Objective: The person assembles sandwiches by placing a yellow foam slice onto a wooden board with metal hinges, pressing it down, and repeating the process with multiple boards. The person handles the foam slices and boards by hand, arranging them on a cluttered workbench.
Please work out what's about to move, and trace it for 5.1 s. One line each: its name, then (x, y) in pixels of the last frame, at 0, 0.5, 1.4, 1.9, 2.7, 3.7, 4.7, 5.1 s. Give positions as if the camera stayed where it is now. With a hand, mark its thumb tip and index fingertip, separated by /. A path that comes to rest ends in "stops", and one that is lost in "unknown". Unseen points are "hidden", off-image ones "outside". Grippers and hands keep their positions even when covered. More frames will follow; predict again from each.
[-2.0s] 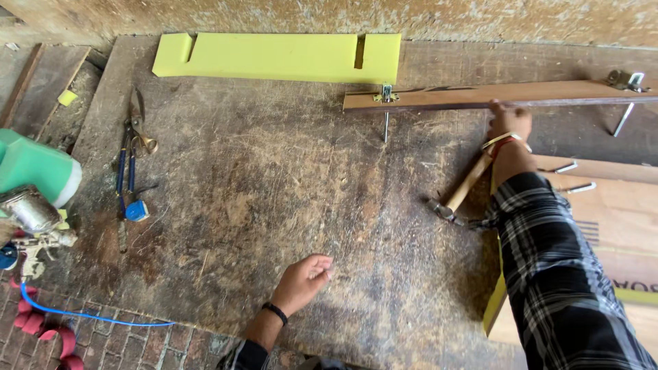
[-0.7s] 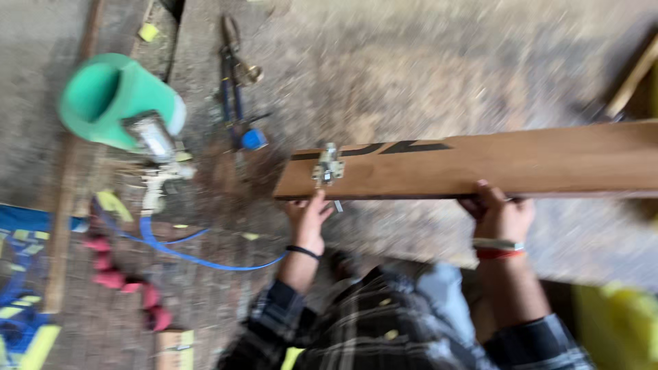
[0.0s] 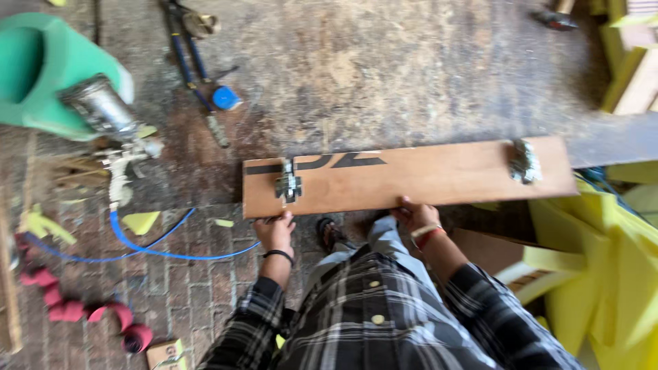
metal spray gun with cup: (118, 144) (118, 144) (118, 144) (118, 144) (118, 144) (148, 127) (297, 134) (283, 138)
blue air hose: (175, 255) (175, 255) (175, 255) (175, 255) (175, 255) (175, 255) (260, 272) (269, 275)
left hand: (288, 212)/(276, 208) (293, 213)/(287, 207) (209, 212)/(212, 209) (133, 169)/(122, 166) (137, 200)/(139, 195) (160, 165)/(160, 166) (218, 174)/(218, 164) (204, 155)/(200, 138)
right hand: (404, 193)/(404, 189) (402, 194)/(398, 208) (312, 151)/(311, 153) (258, 127)/(256, 121) (243, 120)/(251, 117) (220, 192)/(229, 187) (266, 186)/(272, 150) (261, 186)/(264, 157)

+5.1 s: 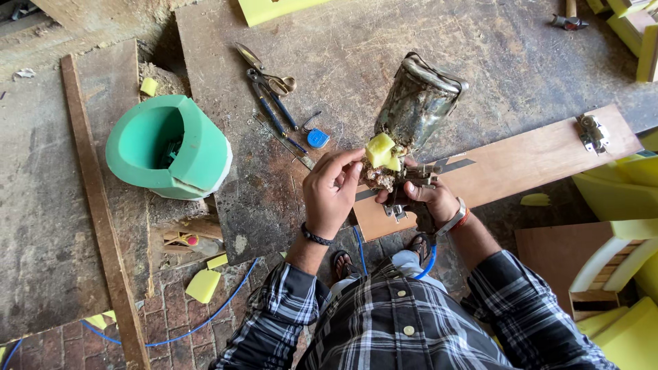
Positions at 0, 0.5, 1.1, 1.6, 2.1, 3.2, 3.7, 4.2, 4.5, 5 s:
metal spray gun with cup: (406, 144) (389, 141) (383, 137) (359, 144) (417, 104) (463, 169) (510, 153) (630, 141) outside outside
blue air hose: (427, 267) (435, 260) (427, 252) (408, 253) (377, 250) (420, 305) (439, 295) (491, 283) (513, 274) (522, 289)
left hand: (361, 164)/(361, 148) (359, 164)/(358, 144) (357, 153)/(354, 136) (336, 165)/(331, 153) (346, 226)/(343, 208) (394, 294)/(377, 292) (408, 283)/(393, 281) (455, 273)/(440, 268) (475, 267)/(462, 261) (490, 276)/(477, 264)
right hand: (406, 184)/(388, 166) (397, 179)/(374, 167) (382, 187)/(369, 175) (365, 191)/(356, 183) (395, 143)/(398, 130) (457, 210)/(453, 195) (497, 196)/(497, 178) (598, 177)/(600, 165) (648, 174)/(657, 161) outside

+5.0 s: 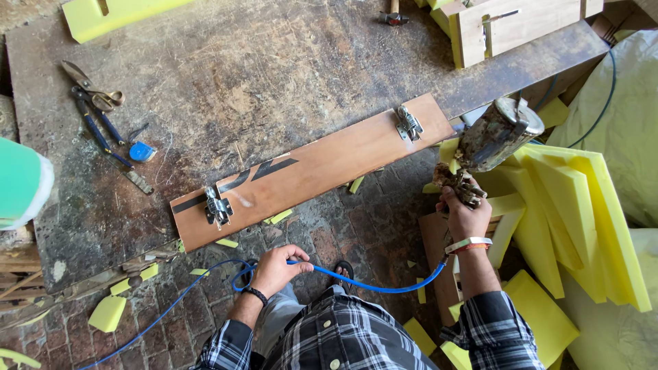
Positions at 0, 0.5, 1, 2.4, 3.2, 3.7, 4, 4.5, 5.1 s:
metal spray gun with cup: (483, 154) (363, 172) (314, 174) (454, 154) (505, 129) (521, 127) (521, 140) (512, 150) (312, 175)
blue air hose: (339, 277) (291, 303) (264, 313) (326, 283) (332, 259) (341, 256) (340, 263) (336, 268) (251, 297)
left hand: (312, 269)/(305, 259) (270, 296)/(260, 283) (244, 309)/(234, 297) (294, 279)/(293, 270) (287, 257)/(281, 258) (297, 254)/(290, 254) (298, 255)/(292, 255) (292, 259)/(286, 258) (214, 296)/(208, 294)
right hand: (447, 187)/(453, 175) (352, 214)/(351, 200) (311, 221)/(314, 197) (426, 190)/(434, 175) (470, 164)/(478, 150) (485, 162)/(497, 147) (485, 176)/(496, 158) (477, 186)/(488, 169) (316, 223)/(316, 208)

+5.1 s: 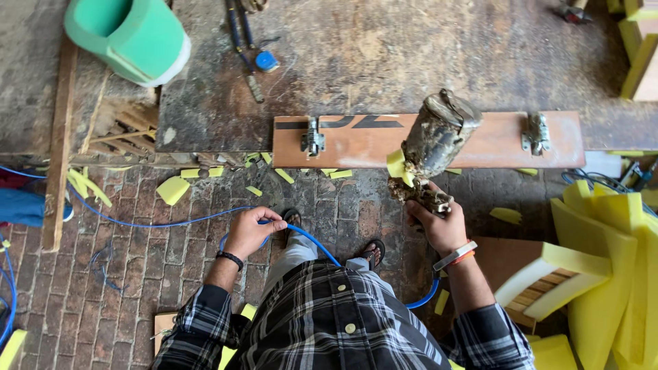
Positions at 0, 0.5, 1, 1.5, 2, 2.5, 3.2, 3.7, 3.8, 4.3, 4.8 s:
metal spray gun with cup: (427, 156) (377, 165) (345, 147) (334, 137) (343, 157) (361, 174) (450, 195) (550, 200) (554, 199) (596, 211) (608, 210)
blue air hose: (314, 241) (273, 236) (249, 224) (238, 219) (251, 228) (261, 232) (300, 236) (338, 242) (344, 243) (368, 253) (345, 251)
left hand: (284, 225)/(279, 221) (240, 218)/(237, 214) (217, 205)/(215, 202) (203, 200)/(202, 197) (219, 208)/(218, 205) (233, 211)/(232, 207) (277, 211)/(275, 207) (310, 210)/(307, 207) (320, 211)/(317, 207) (343, 223)/(340, 217) (336, 237)/(335, 229)
right hand: (410, 203)/(414, 190) (356, 206)/(368, 188) (320, 185)/(336, 169) (306, 174)/(319, 159) (318, 196)/(335, 178) (333, 212)/(345, 195) (403, 225)/(421, 207) (490, 224)/(506, 209) (493, 226)/(509, 207) (537, 236)/(554, 220) (560, 260)/(526, 228)

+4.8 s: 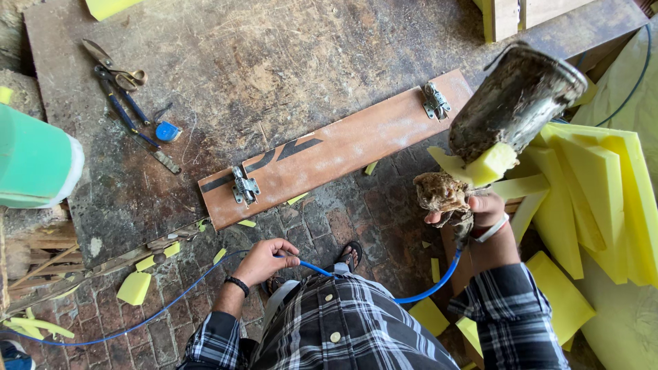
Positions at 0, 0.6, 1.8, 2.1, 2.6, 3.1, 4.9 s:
metal spray gun with cup: (491, 144) (369, 114) (36, 195) (58, 177) (80, 178) (79, 190) (79, 190)
blue air hose: (317, 269) (301, 278) (141, 273) (165, 286) (160, 286) (161, 294) (161, 294)
long yellow foam strip with two slots: (111, 6) (111, 6) (111, 6) (111, 6) (111, 6) hidden outside
left hand: (299, 262)/(296, 255) (265, 277)/(263, 266) (97, 228)/(111, 222) (107, 255)/(127, 253) (109, 332)/(124, 330) (132, 276)/(141, 268) unknown
right hand: (477, 201)/(443, 184) (387, 154)/(349, 145) (103, 231)/(112, 210) (109, 205)/(121, 181) (113, 204)/(129, 175) (173, 192)/(189, 170) outside

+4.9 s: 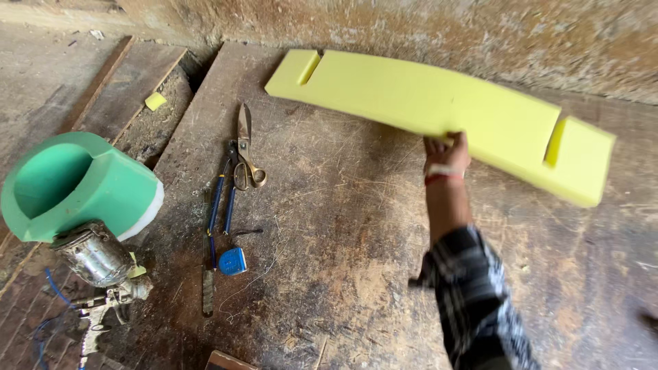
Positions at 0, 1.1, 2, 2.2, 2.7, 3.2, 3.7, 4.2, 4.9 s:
long yellow foam strip with two slots: (442, 106) outside outside outside outside outside outside outside outside
right hand: (461, 130)/(450, 130) outside outside outside outside outside outside outside outside

